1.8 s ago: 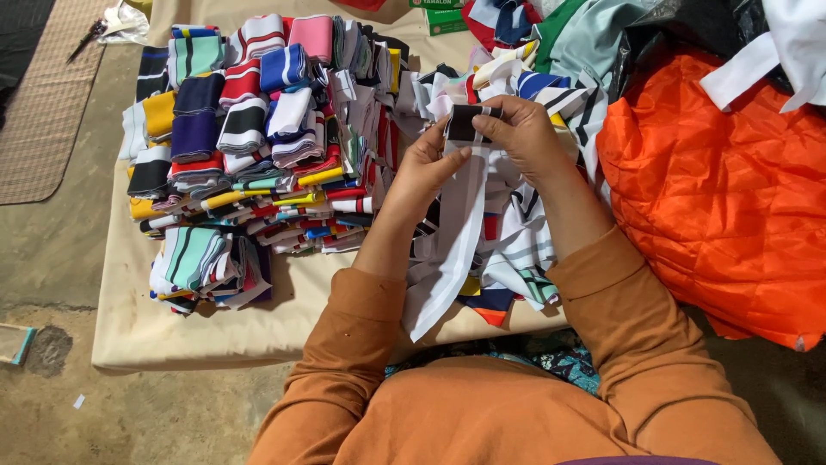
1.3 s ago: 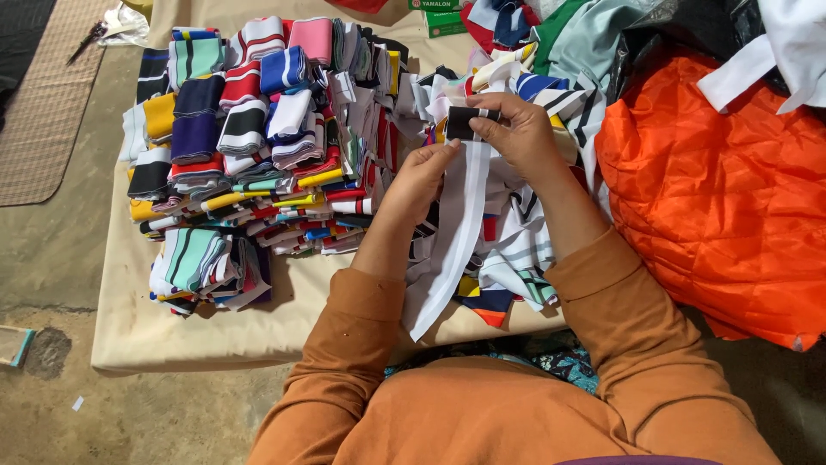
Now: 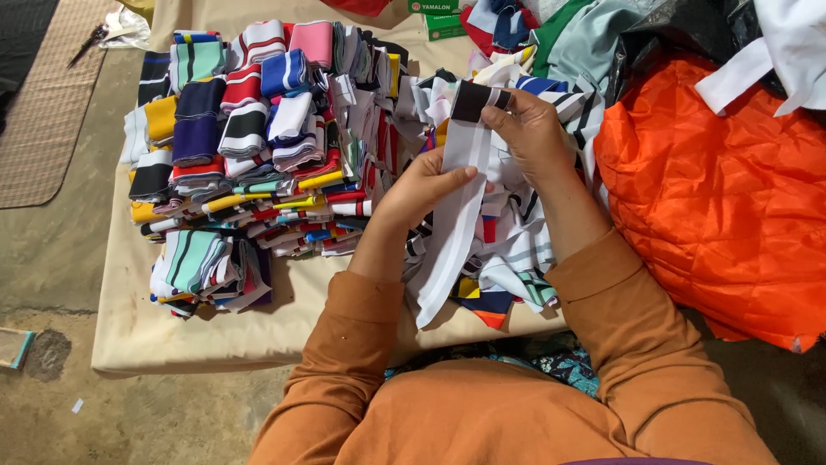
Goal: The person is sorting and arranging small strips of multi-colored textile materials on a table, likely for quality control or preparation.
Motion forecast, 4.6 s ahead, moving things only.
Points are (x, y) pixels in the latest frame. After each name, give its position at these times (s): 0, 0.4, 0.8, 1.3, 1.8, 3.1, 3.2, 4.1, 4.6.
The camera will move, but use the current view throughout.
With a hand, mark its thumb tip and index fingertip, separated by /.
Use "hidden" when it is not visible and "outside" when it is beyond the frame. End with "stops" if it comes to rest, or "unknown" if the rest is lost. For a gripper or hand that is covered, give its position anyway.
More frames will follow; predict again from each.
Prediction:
black and white striped fabric strip: (476, 105) (472, 112) (457, 127) (452, 132) (464, 121) (456, 132) (460, 128) (448, 139) (448, 137)
left hand: (483, 172)/(483, 162) (467, 142)/(475, 143) (444, 139)/(455, 147) (448, 140)/(458, 128) (457, 148)/(464, 145) (457, 148)/(452, 113) (459, 149)/(457, 121) (421, 143)/(445, 152) (451, 148)/(450, 113)
right hand: (482, 110)/(484, 96) (475, 116)/(476, 101) (465, 132)/(460, 117) (484, 112)/(472, 87) (467, 126)/(467, 109) (456, 132)/(460, 129) (463, 127)/(468, 125) (461, 145)/(452, 128) (470, 124)/(463, 98)

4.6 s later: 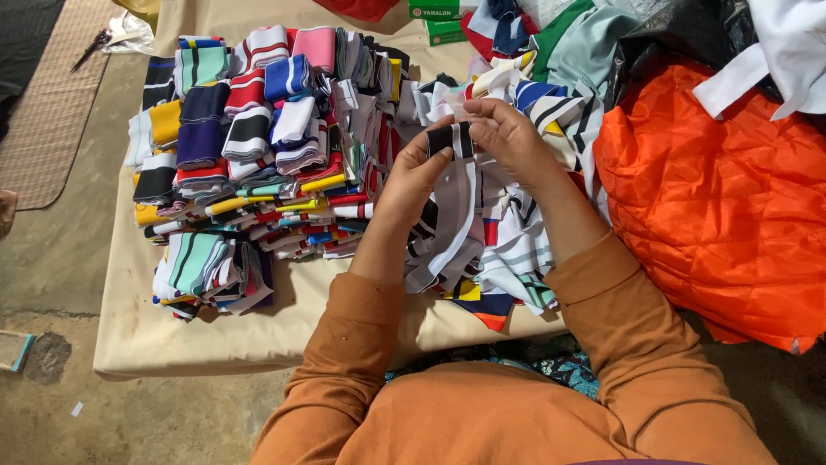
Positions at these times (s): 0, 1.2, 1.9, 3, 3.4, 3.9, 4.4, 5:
black and white striped fabric strip: (449, 141) (449, 137) (477, 116) (465, 131) (469, 124) (456, 138) (468, 126) (463, 134)
left hand: (452, 151)/(450, 117) (440, 141)/(451, 135) (466, 141)/(471, 132) (456, 141)/(456, 107) (455, 153)/(463, 149) (453, 136)/(461, 131) (459, 140)/(454, 116) (434, 125)/(464, 137)
right hand: (471, 128)/(464, 102) (484, 141)/(454, 125) (479, 119)/(485, 109) (470, 135)/(468, 125) (477, 125)/(477, 111) (487, 144)/(461, 120) (468, 129)/(468, 119) (482, 142)/(462, 116)

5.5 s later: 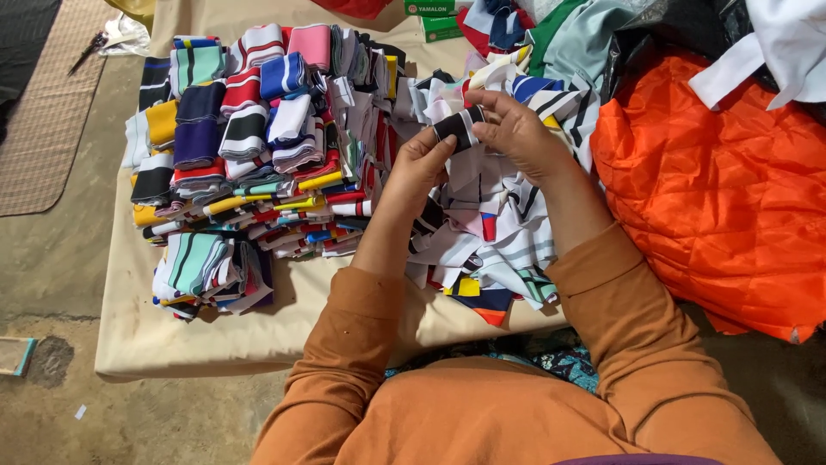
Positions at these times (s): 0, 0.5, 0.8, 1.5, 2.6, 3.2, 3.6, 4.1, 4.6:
black and white striped fabric strip: (458, 129) (463, 122) (460, 123) (453, 129) (464, 138) (231, 10) (225, 43) (234, 49) (236, 54)
left hand: (453, 139)/(462, 128) (465, 150)/(467, 138) (455, 142)/(464, 142) (446, 138)/(447, 120) (452, 153)/(449, 112) (218, 21)/outside (212, 48)/(192, 11) (217, 61)/(201, 12) (207, 46)/outside
right hand: (473, 125)/(465, 95) (472, 117)/(474, 109) (469, 125)/(469, 108) (488, 106)/(475, 87) (460, 135)/(463, 127) (470, 121)/(459, 105) (470, 120)/(457, 107) (468, 122)/(456, 111) (484, 103)/(471, 94)

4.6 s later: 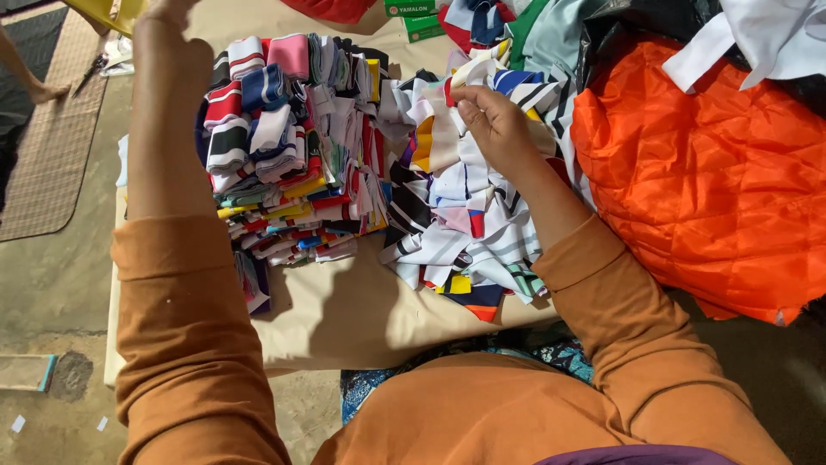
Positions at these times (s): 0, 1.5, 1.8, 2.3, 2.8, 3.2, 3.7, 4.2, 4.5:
yellow and cream fabric strip: (434, 142) (426, 147) (417, 157) (427, 162) (442, 169) (428, 165) (435, 165) stops
left hand: (187, 66)/outside (405, 147)/(421, 134) (396, 149)/(444, 161) (424, 160)/(426, 137) (448, 207)/(467, 187) (435, 169)/(442, 158) (448, 182)/(459, 175) (448, 173)/(463, 168) (439, 162)/(455, 166)
right hand: (462, 102)/(450, 94) (436, 142)/(433, 141) (425, 153)/(416, 150) (465, 103)/(446, 143) (444, 132)/(437, 134) (451, 116)/(451, 162) (437, 141)/(435, 151) (439, 133)/(438, 132) (440, 131)/(435, 126)

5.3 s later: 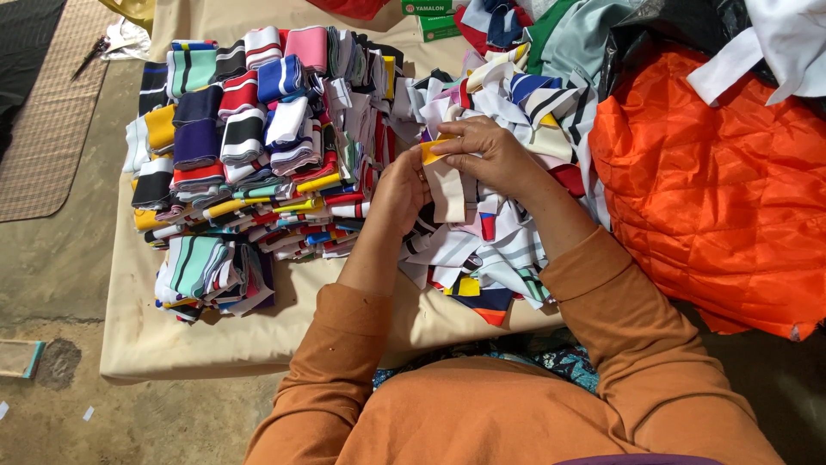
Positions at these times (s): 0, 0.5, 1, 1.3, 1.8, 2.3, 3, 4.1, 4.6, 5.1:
yellow and cream fabric strip: (440, 159) (436, 151) (448, 140) (462, 119) (465, 114) (451, 131) (446, 129) (455, 123) (446, 139) (448, 132)
left hand: (420, 143)/(444, 150) (429, 161)/(436, 146) (444, 155)/(440, 118) (454, 131)/(461, 118) (463, 138)/(474, 144) (438, 138)/(449, 145) (446, 133)/(451, 120) (456, 135)/(466, 149) (427, 128)/(448, 129) (450, 140)/(456, 126)
right hand: (447, 161)/(434, 149) (460, 140)/(438, 114) (451, 140)/(450, 135) (463, 117)/(463, 106) (465, 117)/(465, 104) (457, 133)/(451, 124) (468, 116)/(465, 92) (455, 127)/(461, 118) (457, 139)/(447, 130) (467, 119)/(462, 99)

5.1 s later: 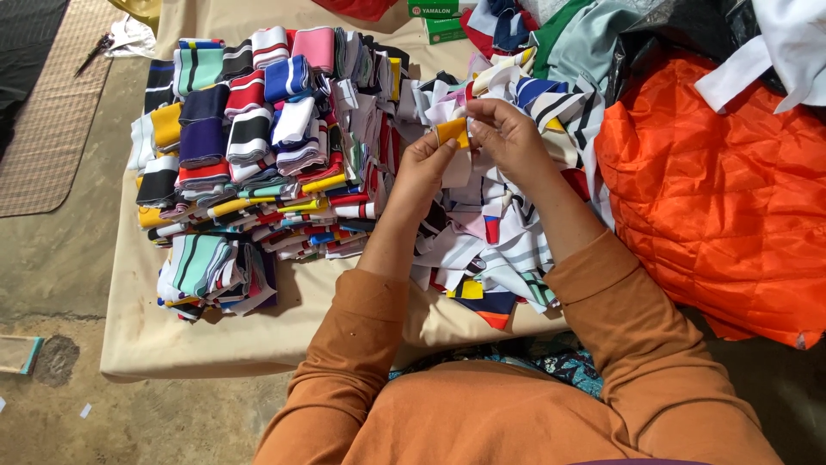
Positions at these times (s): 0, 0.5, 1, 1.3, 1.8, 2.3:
yellow and cream fabric strip: (452, 134) (459, 134) (482, 111) (502, 102) (526, 99) (489, 119)
left hand: (454, 142)/(460, 129) (461, 142)/(449, 103) (478, 159)/(490, 155) (477, 177)/(493, 182) (472, 220)/(490, 230) (468, 147)/(449, 97)
right hand: (472, 122)/(467, 102) (461, 138)/(464, 131) (483, 106)/(486, 95) (513, 88)/(515, 88) (555, 70)/(558, 85) (492, 103)/(491, 84)

